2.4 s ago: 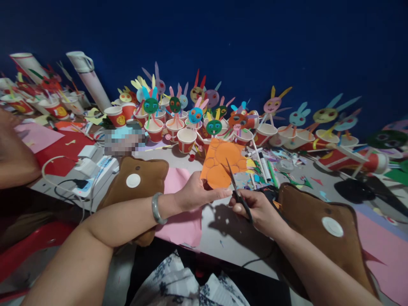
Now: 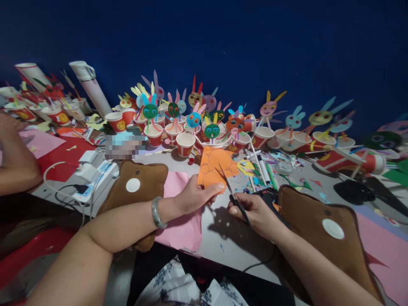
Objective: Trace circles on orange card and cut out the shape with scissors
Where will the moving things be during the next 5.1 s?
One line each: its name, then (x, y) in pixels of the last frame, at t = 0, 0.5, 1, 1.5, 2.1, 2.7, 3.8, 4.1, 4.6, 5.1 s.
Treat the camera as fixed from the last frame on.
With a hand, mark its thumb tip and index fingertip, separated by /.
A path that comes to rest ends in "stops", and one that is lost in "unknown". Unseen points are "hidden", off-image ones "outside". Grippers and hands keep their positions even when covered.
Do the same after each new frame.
orange card with traced circles: (217, 166) (217, 165) (218, 166) (221, 166) (222, 165) (223, 165) (227, 166) (228, 167) (232, 167) (234, 167)

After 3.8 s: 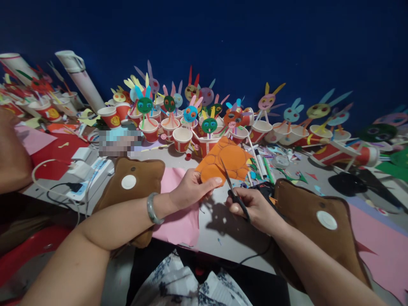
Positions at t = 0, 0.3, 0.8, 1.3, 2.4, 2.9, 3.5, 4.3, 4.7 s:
orange card with traced circles: (224, 161) (226, 161) (229, 162) (231, 162) (236, 169) (236, 170) (237, 170) stops

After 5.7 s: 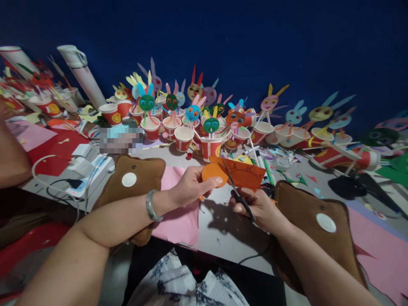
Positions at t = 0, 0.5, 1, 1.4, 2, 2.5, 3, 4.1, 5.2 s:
orange card with traced circles: (243, 174) (243, 179) (242, 179) stops

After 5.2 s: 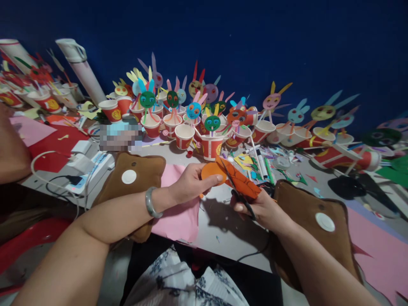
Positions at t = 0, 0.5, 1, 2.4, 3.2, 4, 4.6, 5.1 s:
orange card with traced circles: (241, 180) (241, 180) (243, 180) (217, 156) (224, 178) (224, 185) stops
orange card circle cutout: (213, 173) (212, 174) (212, 173) (202, 159) (210, 175) stops
left hand: (227, 176)/(212, 184) (227, 176)/(212, 183) (225, 176)/(210, 182) (210, 163)/(206, 166) (221, 179)/(212, 183) stops

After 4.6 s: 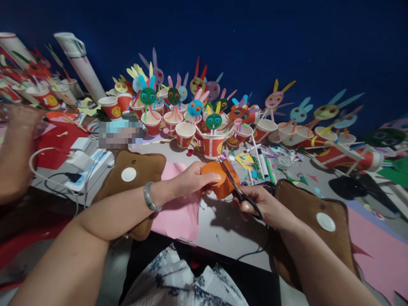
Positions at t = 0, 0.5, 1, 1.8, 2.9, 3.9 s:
right hand: (239, 206)/(240, 209) (239, 205)/(241, 210) (240, 204)/(242, 211) (241, 209)/(241, 210) (243, 208)/(246, 210) (243, 207)/(248, 211)

